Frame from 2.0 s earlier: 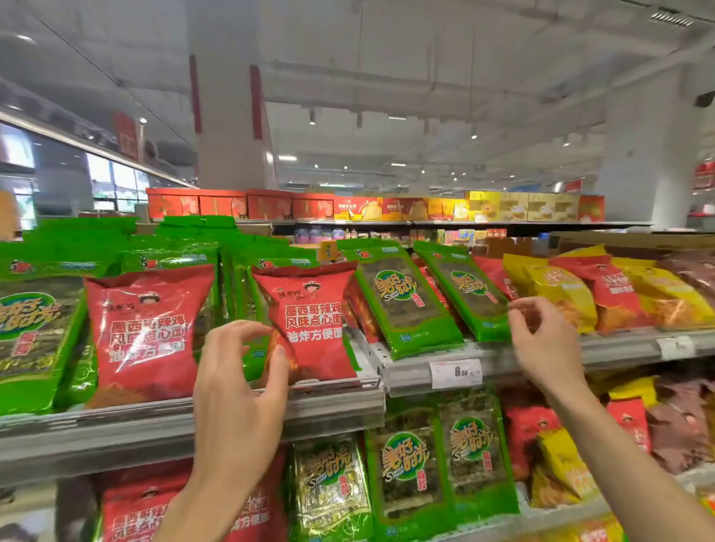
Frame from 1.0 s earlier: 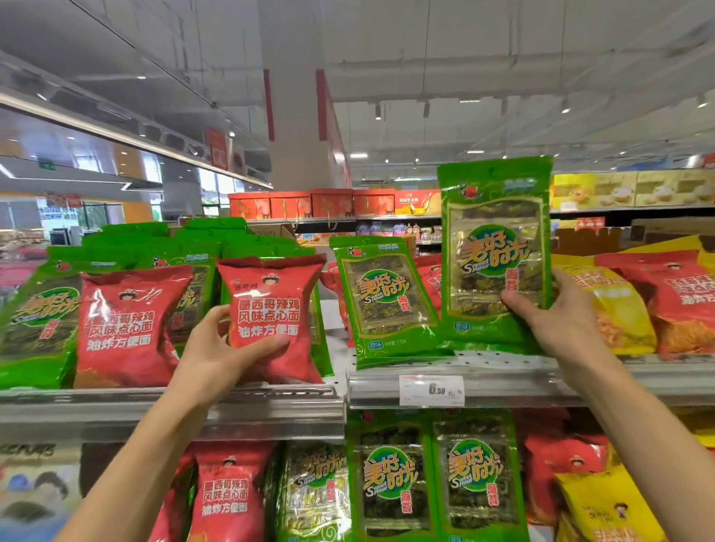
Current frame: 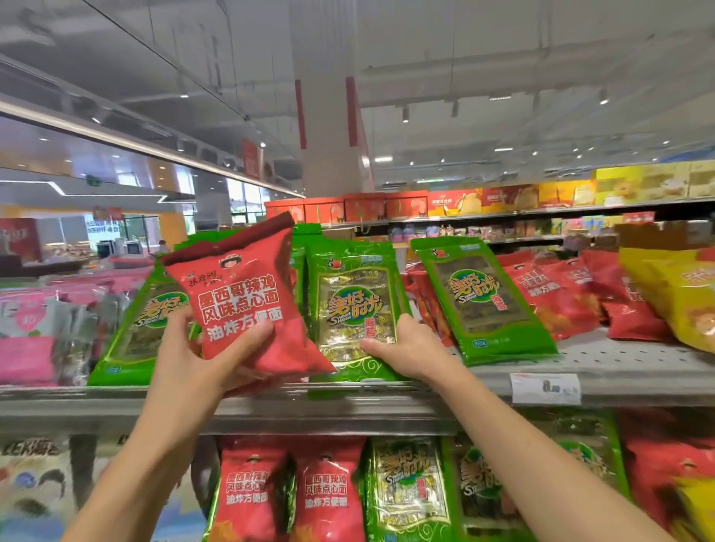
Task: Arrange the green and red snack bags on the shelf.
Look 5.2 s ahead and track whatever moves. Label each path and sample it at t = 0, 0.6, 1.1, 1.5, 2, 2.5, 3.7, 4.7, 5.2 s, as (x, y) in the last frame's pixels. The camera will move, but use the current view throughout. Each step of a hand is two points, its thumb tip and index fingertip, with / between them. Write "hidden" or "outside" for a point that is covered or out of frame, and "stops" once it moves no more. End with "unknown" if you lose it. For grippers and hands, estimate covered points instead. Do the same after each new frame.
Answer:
red noodle snack bag: (244, 304) (493, 262) (602, 299) (623, 297) stops
red noodle snack bag: (246, 327) (246, 327) (246, 327) (246, 327) (246, 327) (252, 327) (56, 322) (481, 291) (497, 303)
green seaweed pack: (480, 297) (480, 297) (480, 297) (480, 297) (478, 296) (480, 299) (252, 311) (249, 317) (249, 317)
left hand: (265, 334)/(231, 304) (540, 282)/(474, 265) (662, 299)/(591, 307) (631, 287)/(601, 316) (349, 307)/(337, 305) (251, 353)/(226, 341) (54, 358)/(58, 355) (499, 314)/(480, 310) (525, 314)/(496, 320)
right hand: (360, 338)/(395, 331) (605, 364)/(610, 378) (660, 372)/(678, 391) (644, 357)/(652, 371) (490, 309)/(517, 291) (483, 312)/(502, 318) (237, 332)/(286, 316) (603, 383)/(604, 391) (660, 387)/(682, 406)

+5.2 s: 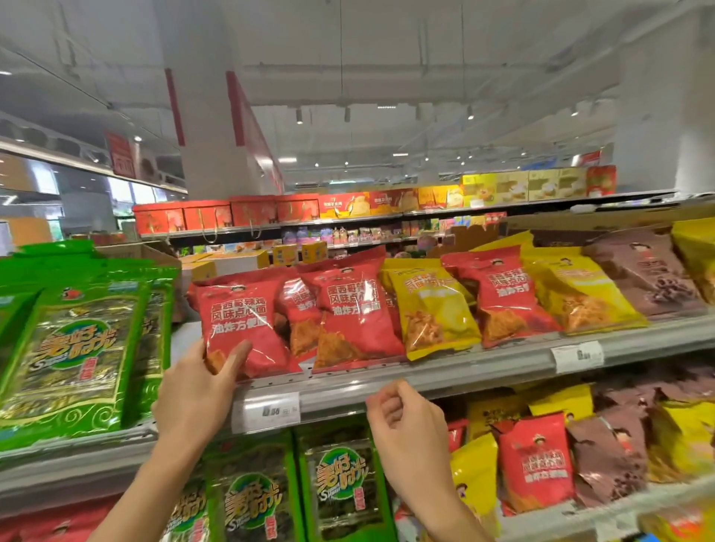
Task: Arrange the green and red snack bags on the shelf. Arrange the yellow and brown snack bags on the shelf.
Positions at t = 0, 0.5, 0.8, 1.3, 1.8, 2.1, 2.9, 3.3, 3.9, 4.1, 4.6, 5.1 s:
yellow noodle snack bag: (431, 307) (431, 307) (431, 307) (432, 303) (429, 297) (464, 282) (499, 287) (516, 290) stops
red noodle snack bag: (503, 293) (503, 293) (503, 293) (498, 294) (505, 279) (574, 239) (502, 265) (415, 298) (418, 304) stops
left hand: (250, 337)/(234, 344) (243, 342)/(209, 343) (368, 305)/(342, 292) (463, 293)/(396, 277) (450, 303)/(415, 298) (490, 291)/(461, 285) (463, 306)/(450, 312) (390, 364)/(375, 362) (397, 355)/(371, 363) (483, 336)/(456, 334) (687, 281)/(664, 269) (686, 278)/(643, 271)
right hand: (367, 394)/(374, 411) (378, 398)/(381, 410) (476, 362)/(482, 371) (497, 300)/(523, 264) (507, 294)/(528, 254) (584, 251)/(578, 237) (509, 283)/(529, 241) (417, 311)/(443, 290) (450, 314)/(468, 282) (541, 305)/(529, 288) outside outside

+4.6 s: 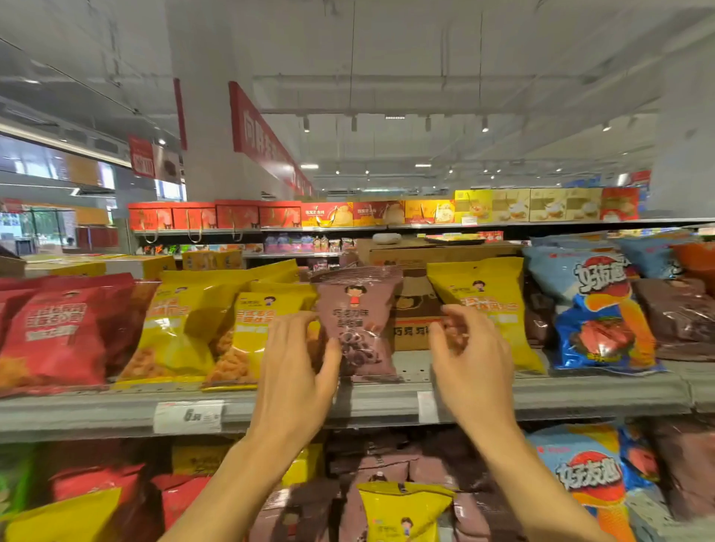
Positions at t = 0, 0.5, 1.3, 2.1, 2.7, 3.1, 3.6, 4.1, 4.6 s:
brown chocolate snack bag: (357, 322) (361, 322) (446, 303) (506, 314) stops
yellow noodle snack bag: (487, 311) (475, 313) (568, 300) (445, 314) (349, 320) (340, 321) (310, 320) stops
blue chip bag: (592, 306) (592, 306) (592, 306) (592, 306) (592, 306) (592, 306) (592, 306) (567, 312) (562, 307)
brown chocolate snack bag: (676, 318) (676, 318) (676, 318) (676, 318) (676, 318) (676, 318) (676, 318) (672, 319) (663, 312)
left hand: (335, 339)/(322, 320) (377, 333)/(356, 318) (472, 327)/(417, 300) (349, 384)/(338, 372) (341, 418)/(311, 373) (345, 398)/(311, 380) (557, 363)/(513, 349) (674, 314)/(581, 289) (640, 317)/(584, 306)
right hand: (435, 324)/(440, 308) (455, 333)/(501, 316) (543, 329)/(559, 307) (425, 346)/(456, 324) (326, 334)/(367, 329) (349, 336)/(395, 316) (675, 350)/(655, 344) (686, 312)/(713, 297) (685, 320)/(702, 305)

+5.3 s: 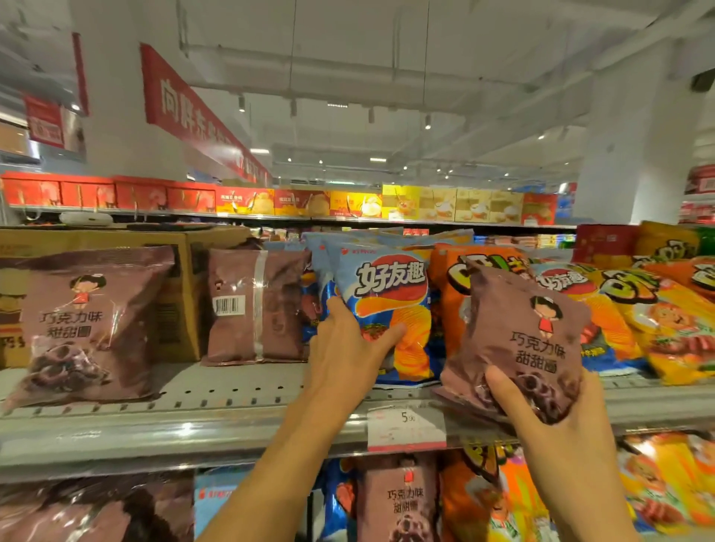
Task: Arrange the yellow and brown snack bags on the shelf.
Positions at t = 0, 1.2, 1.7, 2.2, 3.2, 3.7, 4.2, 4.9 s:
brown chocolate snack bag: (525, 344) (248, 330) (197, 330) stops
orange potato stick bag: (475, 285) (475, 285) (475, 285) (483, 320) (492, 306) (577, 301) (566, 313) (591, 321)
blue chip bag: (581, 307) (581, 307) (581, 307) (581, 307) (608, 280) outside outside (473, 290)
left hand: (407, 323)/(344, 306) (200, 438)/(175, 399) unknown
right hand: (498, 377)/(545, 343) (180, 361)/(271, 336) unknown

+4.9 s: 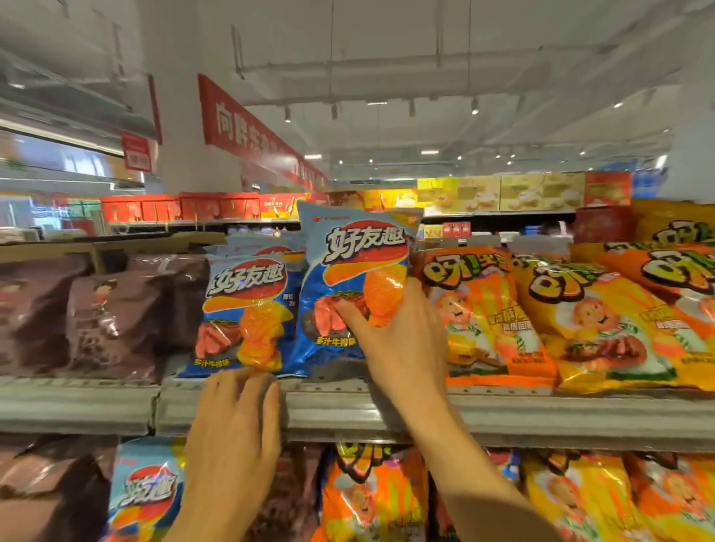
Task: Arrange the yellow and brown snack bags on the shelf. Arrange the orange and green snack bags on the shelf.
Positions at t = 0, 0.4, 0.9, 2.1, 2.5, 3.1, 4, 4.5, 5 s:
blue chip bag: (355, 285) (339, 312) (318, 311) (318, 311) (318, 311) (318, 311) (318, 311) (318, 311) hidden
yellow potato stick bag: (603, 324) (603, 324) (603, 324) (695, 317) outside outside outside stops
orange potato stick bag: (676, 291) (676, 291) (676, 291) outside outside outside (579, 298) (565, 314) (567, 319)
left hand: (275, 388)/(275, 384) (270, 391)/(268, 385) (413, 354)/(397, 348) (638, 318)/(594, 325) (696, 292)/(629, 295) outside/(690, 295) (537, 390)/(513, 387) (544, 396)/(516, 390) (588, 370)/(548, 365)
right hand: (336, 299)/(383, 293) (315, 328)/(372, 318) (493, 320)/(481, 308) outside outside outside (593, 317)/(631, 282) (582, 328)/(615, 304) outside/(700, 299)

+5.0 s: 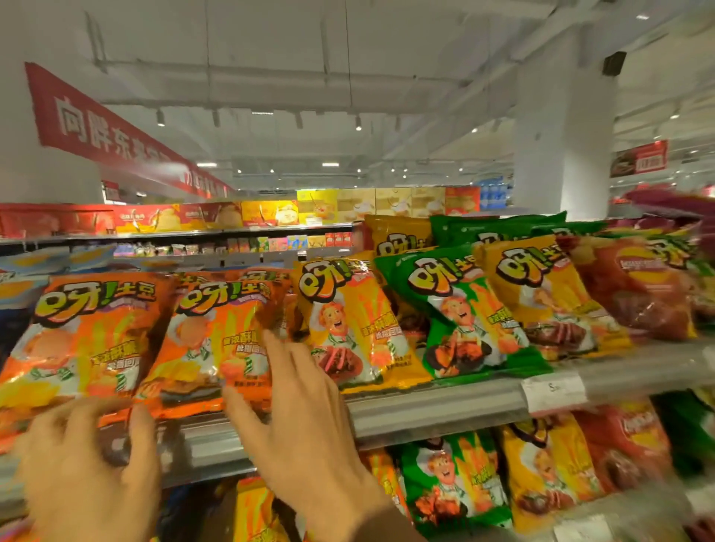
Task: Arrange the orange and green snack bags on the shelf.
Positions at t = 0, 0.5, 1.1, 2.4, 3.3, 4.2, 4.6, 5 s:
green potato stick bag: (464, 313) (464, 313) (466, 310) (557, 286) (577, 297) stops
yellow potato stick bag: (550, 296) (550, 296) (528, 300) (677, 255) (448, 291) (417, 315) stops
red Lay's chip bag: (637, 287) (637, 287) (637, 287) (637, 287) (637, 287) (637, 287) (636, 291) (599, 294)
green potato stick bag: (684, 263) (684, 263) (684, 263) (684, 263) (684, 263) (684, 263) (685, 286) (658, 289)
left hand: (140, 407)/(136, 403) (484, 329)/(455, 318) (505, 311)/(448, 318) (595, 295)/(545, 296) (472, 396)/(441, 382) (633, 329)/(599, 322) outside/(651, 266) (691, 297)/(606, 284)
right hand: (228, 381)/(268, 318) (577, 315)/(572, 301) (549, 313)/(575, 289) outside/(710, 258) (479, 312)/(498, 301) (654, 300)/(631, 303) outside (706, 293)/(695, 294)

